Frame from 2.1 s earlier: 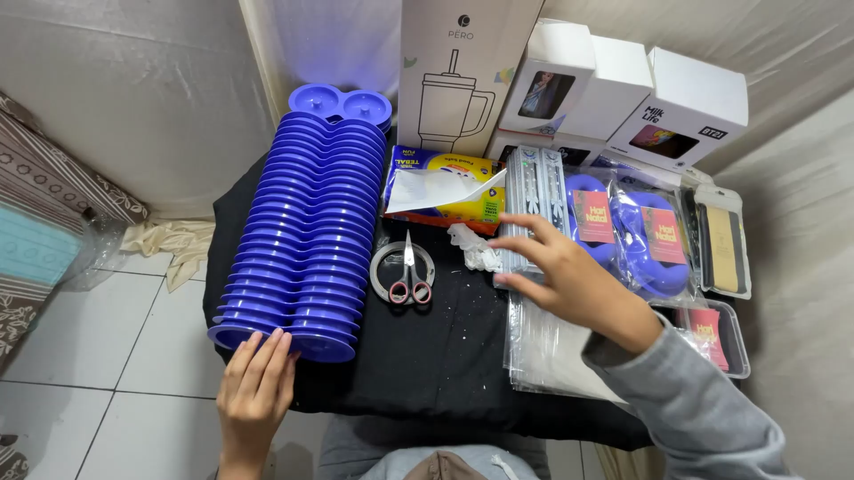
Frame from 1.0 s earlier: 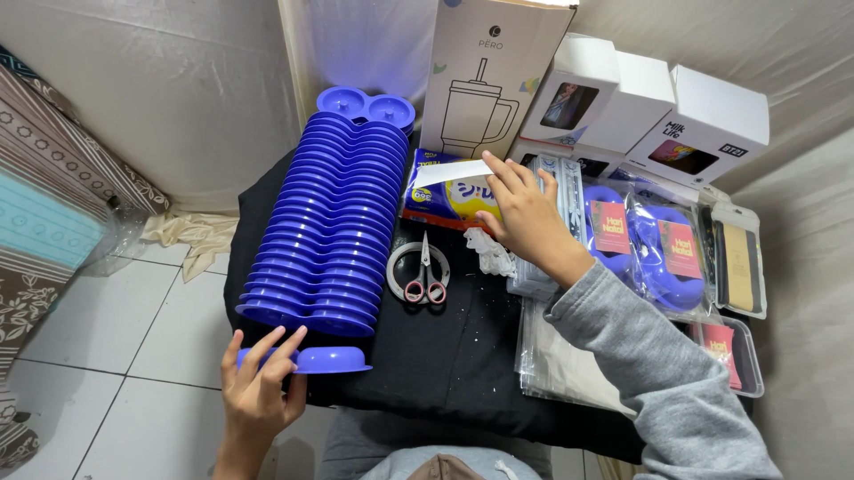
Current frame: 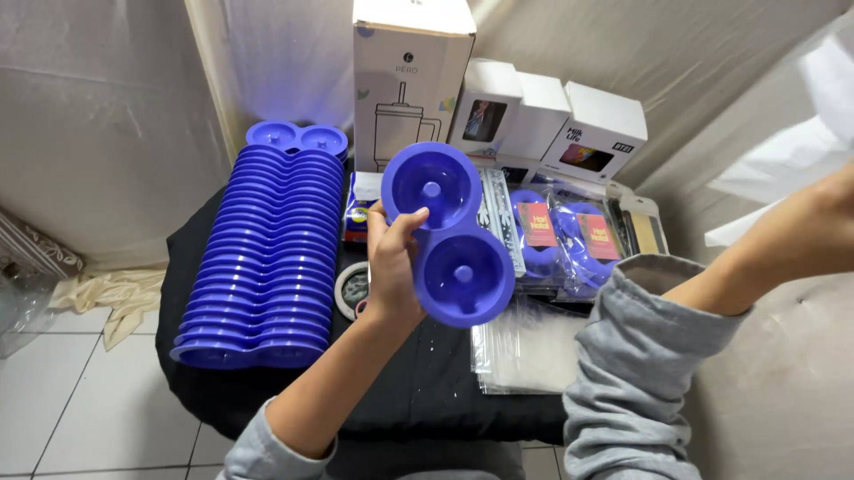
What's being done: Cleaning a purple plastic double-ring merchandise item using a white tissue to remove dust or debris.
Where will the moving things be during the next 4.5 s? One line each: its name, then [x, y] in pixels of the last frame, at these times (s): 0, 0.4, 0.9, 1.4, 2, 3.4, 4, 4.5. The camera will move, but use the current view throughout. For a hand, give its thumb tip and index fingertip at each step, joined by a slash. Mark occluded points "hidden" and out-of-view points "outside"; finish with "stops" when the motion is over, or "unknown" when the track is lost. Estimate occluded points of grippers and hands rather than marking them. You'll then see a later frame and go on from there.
purple double-ring plastic mold: [447, 233] [456, 181] [459, 193] [462, 249] [458, 215] [478, 225] [470, 224] [476, 251]
white tissue: [513, 151] [582, 129] [562, 146] [457, 143] [603, 145] [533, 146] [570, 147] [511, 154]
left hand: [424, 211]/[407, 200] [441, 172]/[412, 125] [419, 133]/[441, 123] [430, 133]/[456, 136] [432, 135]/[461, 135] [455, 136]/[488, 154] [456, 146]/[486, 155] [489, 158]/[512, 163]

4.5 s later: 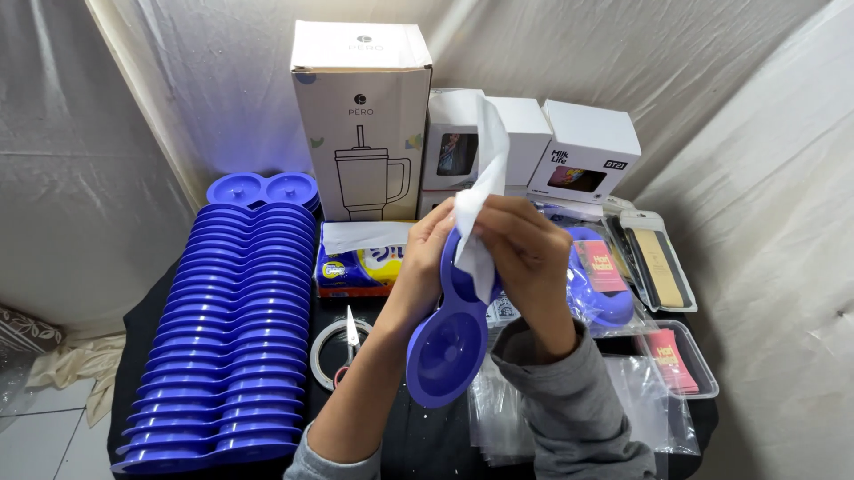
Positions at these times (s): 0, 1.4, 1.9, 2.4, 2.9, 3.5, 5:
purple double-ring plastic mold: [454, 313] [432, 265] [451, 291] [438, 307] [435, 290] [433, 271] [430, 313]
white tissue: [480, 200] [459, 243] [507, 184] [436, 210] [445, 191] [499, 195] [452, 198]
left hand: [457, 205]/[485, 207] [389, 190]/[425, 193] [447, 203]/[480, 208] [402, 199]/[436, 201] [410, 201]/[444, 197] [403, 193]/[441, 197] [411, 210]/[440, 210]
right hand: [468, 224]/[466, 217] [458, 242]/[460, 243] [510, 190]/[508, 177] [451, 256]/[414, 262] [457, 239]/[429, 226] [499, 225]/[502, 210] [433, 259]/[422, 253]

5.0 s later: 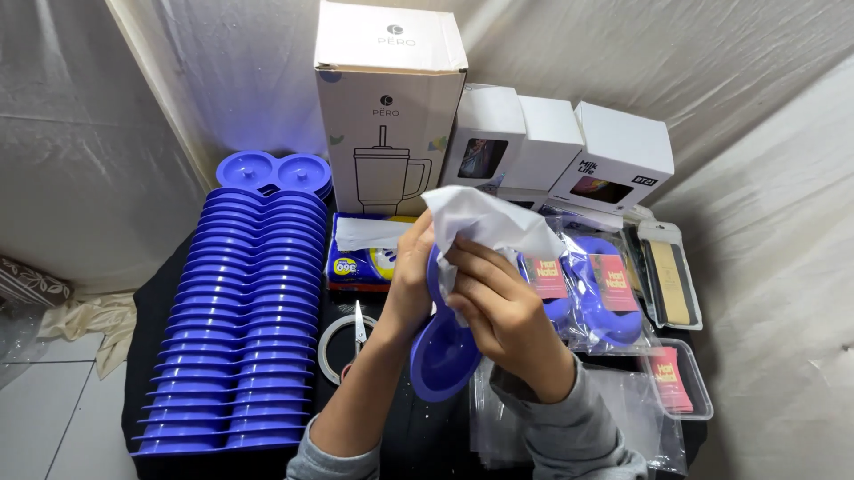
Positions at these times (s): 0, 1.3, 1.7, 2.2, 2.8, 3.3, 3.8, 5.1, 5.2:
purple double-ring plastic mold: [444, 333] [454, 340] [460, 307] [460, 321] [468, 314] [465, 315] [449, 304] [471, 313] [465, 311]
white tissue: [480, 227] [476, 269] [520, 225] [488, 250] [513, 272] [535, 250] [483, 233] [524, 260] [472, 272]
left hand: [433, 227]/[462, 226] [469, 230]/[507, 230] [435, 215]/[483, 211] [449, 222]/[485, 217] [458, 229]/[504, 226] [449, 227]/[498, 221] [419, 221]/[460, 200] [450, 228]/[501, 220] [440, 224]/[489, 213]
right hand: [455, 291]/[444, 280] [466, 292]/[457, 303] [525, 244]/[512, 248] [486, 262]/[483, 278] [518, 266]/[517, 278] [552, 255]/[543, 278] [478, 274]/[477, 238] [505, 275]/[519, 255] [472, 296]/[460, 287]

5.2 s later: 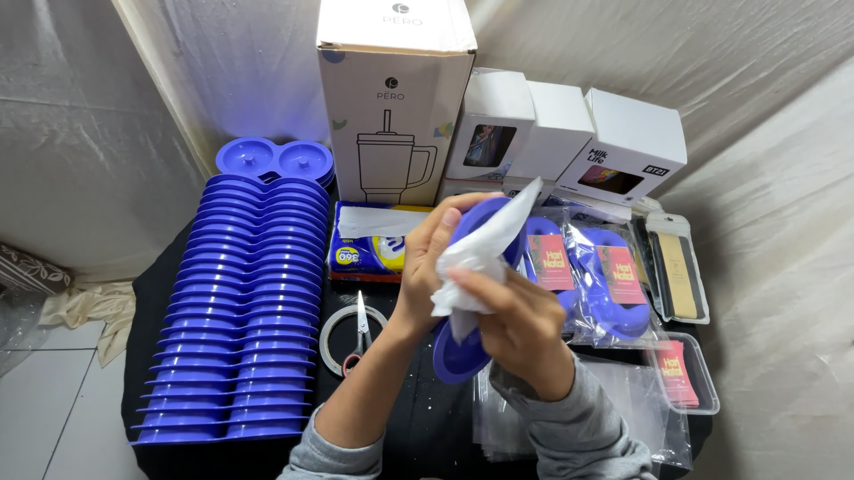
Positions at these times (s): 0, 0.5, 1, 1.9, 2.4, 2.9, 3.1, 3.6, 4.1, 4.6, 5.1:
purple double-ring plastic mold: [470, 300] [436, 265] [421, 252] [412, 243] [412, 243] [410, 239] [418, 251] [406, 242] [438, 252] [467, 281] [478, 263]
white tissue: [478, 260] [536, 230] [526, 208] [458, 246] [468, 265] [422, 291] [527, 260] [423, 321] [448, 281] [509, 212] [485, 286]
left hand: [446, 211]/[496, 199] [370, 197]/[412, 175] [330, 200]/[368, 168] [323, 229]/[342, 176] [310, 239]/[327, 190] [332, 235]/[357, 187] [331, 233]/[353, 187] [344, 220]/[375, 180] [366, 211]/[402, 184] [415, 214]/[458, 188] [442, 232]/[475, 201]
right hand: [476, 285]/[464, 275] [540, 269]/[518, 245] [538, 250]/[494, 230] [456, 279]/[447, 248] [479, 286]/[517, 214] [448, 331]/[405, 320] [557, 295]/[542, 251] [452, 331]/[434, 337] [495, 300]/[469, 288] [497, 260]/[494, 254] [473, 303]/[545, 231]

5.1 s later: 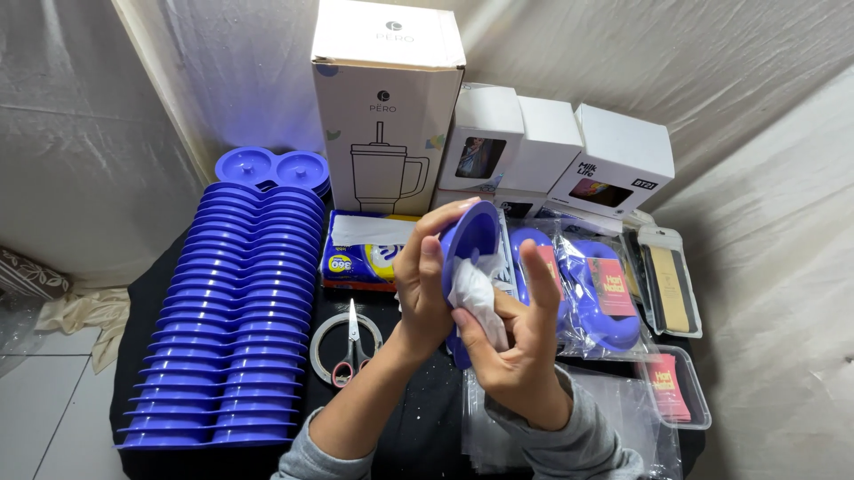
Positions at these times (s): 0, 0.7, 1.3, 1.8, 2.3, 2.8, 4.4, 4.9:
purple double-ring plastic mold: [468, 273] [466, 322] [466, 330] [452, 303] [448, 300] [441, 280] [420, 244] [420, 260]
white tissue: [476, 296] [491, 225] [490, 235] [549, 214] [490, 262] [567, 216] [384, 292] [545, 209]
left hand: [432, 242]/[466, 213] [454, 232]/[485, 241] [461, 238]/[499, 232] [412, 215]/[461, 203] [426, 224]/[467, 205] [381, 220]/[425, 193] [390, 287]/[390, 243] [380, 223]/[387, 201]
right hand: [464, 313]/[534, 243] [462, 290]/[464, 232] [491, 268]/[482, 268] [546, 274]/[588, 218] [459, 317]/[484, 249] [532, 274]/[588, 241] [422, 353]/[394, 331] [556, 274]/[549, 251]

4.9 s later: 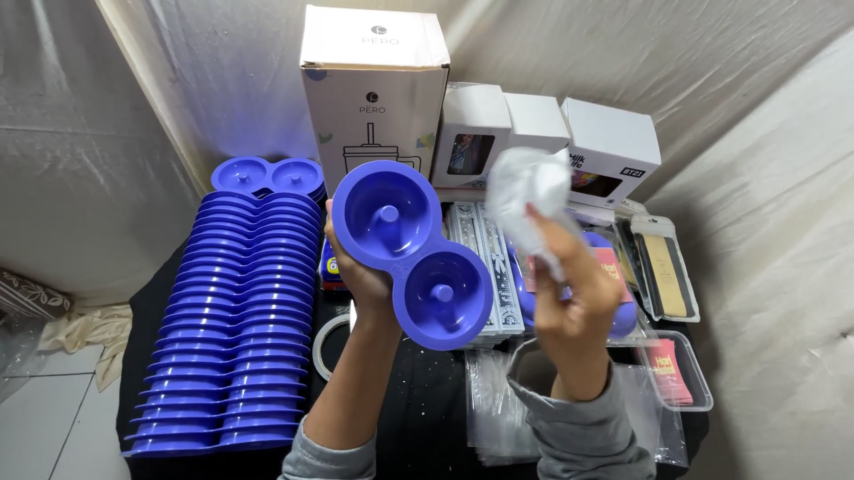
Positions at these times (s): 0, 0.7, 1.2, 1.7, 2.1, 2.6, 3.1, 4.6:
purple double-ring plastic mold: [412, 257] [432, 268] [422, 260] [428, 267] [400, 259] [423, 230] [408, 226] [461, 333]
white tissue: [528, 200] [470, 274] [517, 237] [461, 275] [463, 275] [490, 253] [494, 276] [480, 277]
left hand: [371, 223]/[378, 201] [351, 211]/[384, 181] [345, 220]/[382, 186] [347, 213]/[393, 182] [316, 221]/[348, 178] [292, 233]/[329, 192] [337, 224]/[400, 179] [464, 228]/[506, 249]
right hand: [542, 262]/[535, 240] [465, 267]/[473, 261] [516, 235]/[522, 228] [463, 257]/[451, 275] [472, 254]/[463, 286] [507, 223]/[493, 250] [501, 227]/[498, 268] [454, 279]/[478, 259]

